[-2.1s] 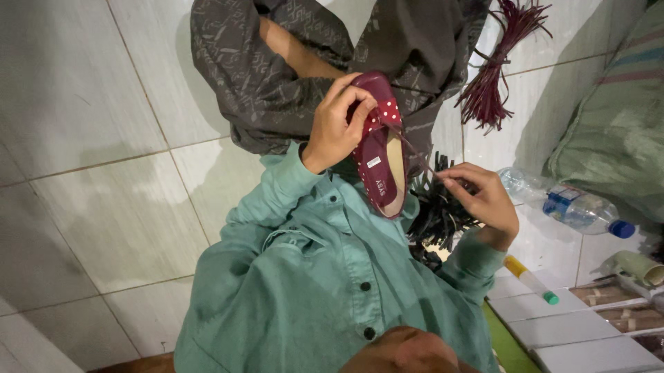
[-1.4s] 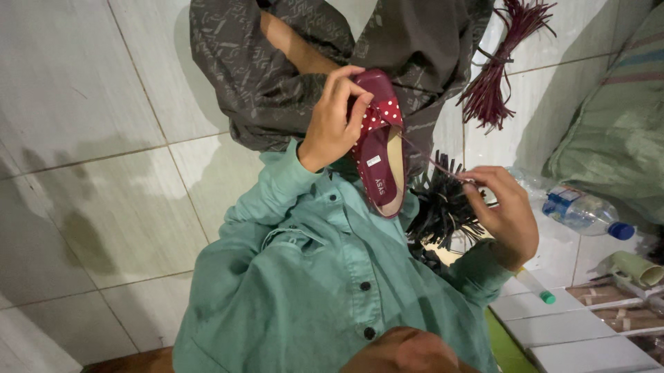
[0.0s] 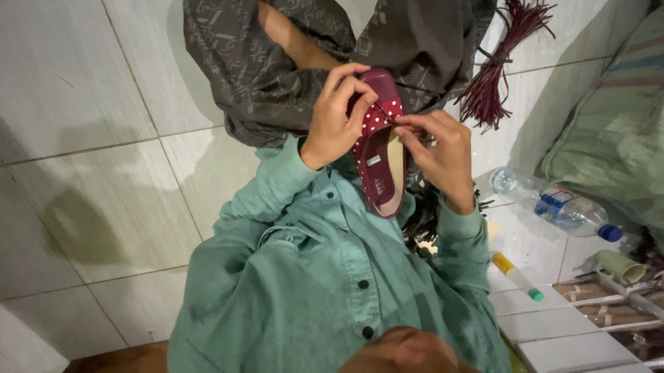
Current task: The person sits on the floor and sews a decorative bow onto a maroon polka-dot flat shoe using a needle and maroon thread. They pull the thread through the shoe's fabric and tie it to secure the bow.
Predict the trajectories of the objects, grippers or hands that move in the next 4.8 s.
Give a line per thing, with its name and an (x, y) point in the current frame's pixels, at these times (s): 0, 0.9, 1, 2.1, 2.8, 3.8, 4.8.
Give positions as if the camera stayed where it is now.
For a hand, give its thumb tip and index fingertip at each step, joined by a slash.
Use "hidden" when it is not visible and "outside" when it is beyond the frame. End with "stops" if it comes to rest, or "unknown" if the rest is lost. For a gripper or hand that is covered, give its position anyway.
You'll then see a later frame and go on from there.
thin maroon bow cord: (390, 119) (390, 123) (388, 124) (394, 123) (410, 117) (404, 125) (396, 120)
left hand: (372, 96)/(368, 93) (379, 120)/(378, 108) (375, 117)/(372, 108) (370, 120)/(352, 101) (374, 119)/(372, 108) (376, 106)/(376, 93) (381, 120)/(371, 98)
right hand: (396, 131)/(399, 117) (396, 133)/(403, 115) (396, 133)/(403, 115) (428, 134)/(440, 129) (465, 96)/(462, 80) (433, 120)/(433, 111) (420, 119)/(426, 97)

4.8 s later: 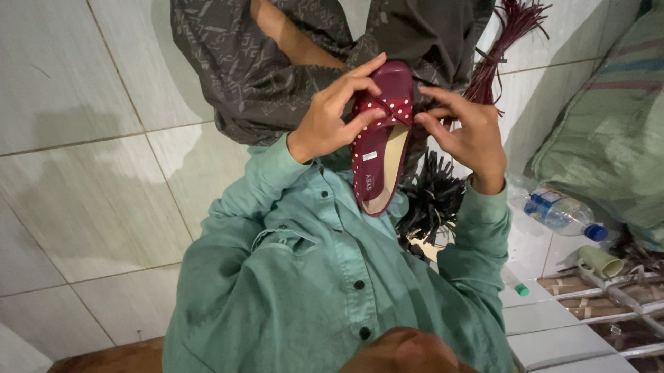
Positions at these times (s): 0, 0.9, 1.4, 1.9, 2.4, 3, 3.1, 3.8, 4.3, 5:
left hand: (382, 116)/(372, 94) (380, 116)/(379, 102) (377, 116)/(373, 106) (372, 113)/(369, 103) (363, 110)/(361, 97) (358, 125)/(371, 109) (356, 126)/(370, 114) (369, 119)/(369, 107) (362, 119)/(363, 111) (343, 143)/(362, 133)
right hand: (420, 116)/(427, 94) (417, 104)/(421, 95) (420, 125)/(445, 85) (426, 114)/(433, 103) (427, 111)/(427, 105) (395, 147)/(414, 114) (400, 146)/(415, 114) (397, 148)/(413, 115) (401, 148)/(415, 117) (404, 146)/(417, 115)

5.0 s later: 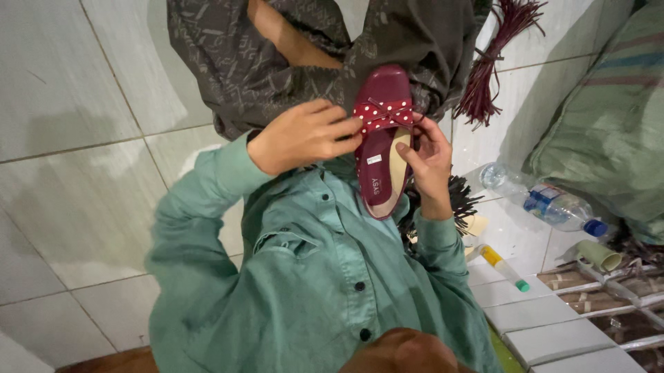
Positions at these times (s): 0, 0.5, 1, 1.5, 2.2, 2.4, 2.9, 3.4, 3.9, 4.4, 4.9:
maroon polka-dot flat shoe: (384, 141) (386, 144) (388, 142) (384, 141) (384, 143) (386, 142) (385, 144) (379, 142) (411, 136) stops
thin maroon bow cord: (388, 116) (388, 119) (391, 115) (389, 115) (389, 116) (392, 116) (391, 118) (384, 115) (428, 109) stops
left hand: (337, 144)/(356, 134) (341, 139)/(356, 128) (347, 137)/(357, 128) (363, 136)/(366, 126) (366, 133)/(374, 121) (376, 136)/(382, 122) (371, 135)/(381, 120) (369, 135)/(345, 90) (403, 136)/(416, 75) (403, 123)/(418, 85) (361, 126)/(398, 120)
right hand: (398, 146)/(410, 115) (398, 148)/(409, 115) (400, 146)/(409, 116) (398, 145)/(408, 115) (398, 146)/(407, 116) (399, 145)/(408, 116) (397, 145)/(407, 116) (396, 145)/(418, 110) (449, 117)/(457, 110) (456, 118)/(464, 101) (452, 122)/(454, 111)

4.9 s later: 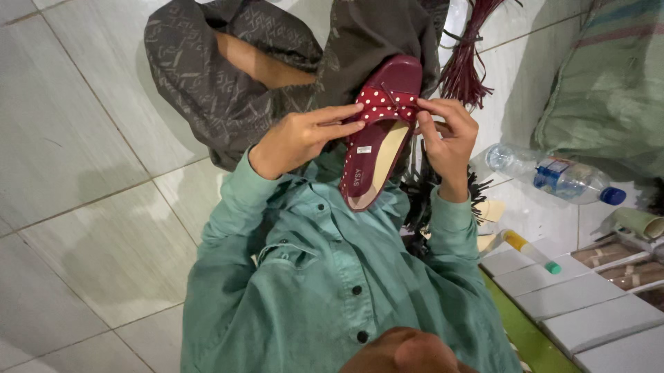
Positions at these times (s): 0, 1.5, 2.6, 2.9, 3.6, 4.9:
left hand: (328, 133)/(360, 122) (366, 124)/(380, 107) (363, 123)/(378, 105) (364, 122)/(374, 107) (369, 112)/(375, 99) (368, 118)/(373, 99)
right hand: (422, 112)/(422, 101) (410, 110)/(415, 104) (406, 107)/(410, 100) stops

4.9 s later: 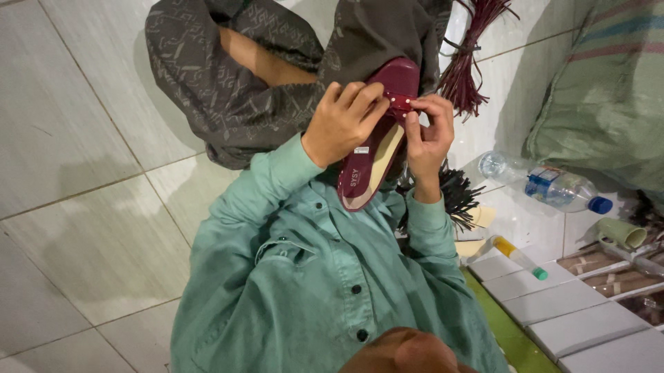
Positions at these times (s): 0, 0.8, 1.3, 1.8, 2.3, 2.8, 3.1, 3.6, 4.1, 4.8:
thin maroon bow cord: (395, 105) (397, 103) (401, 99) (401, 99) (396, 100) (398, 100) (396, 98) (382, 96) stops
left hand: (377, 117)/(383, 98) (380, 107)/(386, 93) (383, 108)/(384, 96) (380, 110)/(391, 93) (375, 104)/(389, 95) (386, 107)/(397, 93) (379, 113)/(397, 82) (366, 113)/(371, 80) (361, 102)/(367, 77) (364, 97)/(371, 81)
right hand: (411, 111)/(414, 104) (392, 123)/(421, 96) (388, 150)/(424, 135) (380, 139)/(392, 107) (382, 146)/(386, 114) (379, 146)/(376, 109) (406, 154)/(395, 136) (403, 101)/(403, 84) (400, 98)/(396, 86) (403, 83)/(410, 80)

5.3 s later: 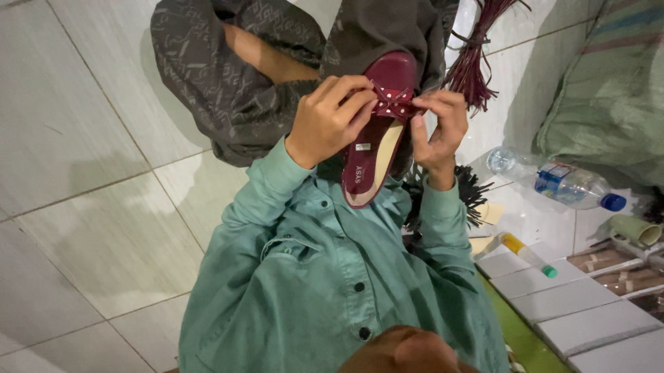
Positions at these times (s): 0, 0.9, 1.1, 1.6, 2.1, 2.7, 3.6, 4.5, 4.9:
left hand: (370, 104)/(370, 97) (361, 91)/(367, 72) (366, 97)/(375, 78) (369, 97)/(375, 80) (368, 105)/(368, 98) (366, 105)/(362, 98) (369, 95)/(378, 79) (367, 85)/(374, 77) (366, 92)/(362, 77)
right hand: (415, 115)/(420, 101) (413, 97)/(405, 88) (412, 96)/(406, 88) (410, 86)/(413, 82) (395, 119)/(411, 100) (398, 116)/(410, 100) (401, 113)/(405, 107) (405, 112)/(411, 111) (405, 119)/(410, 113)

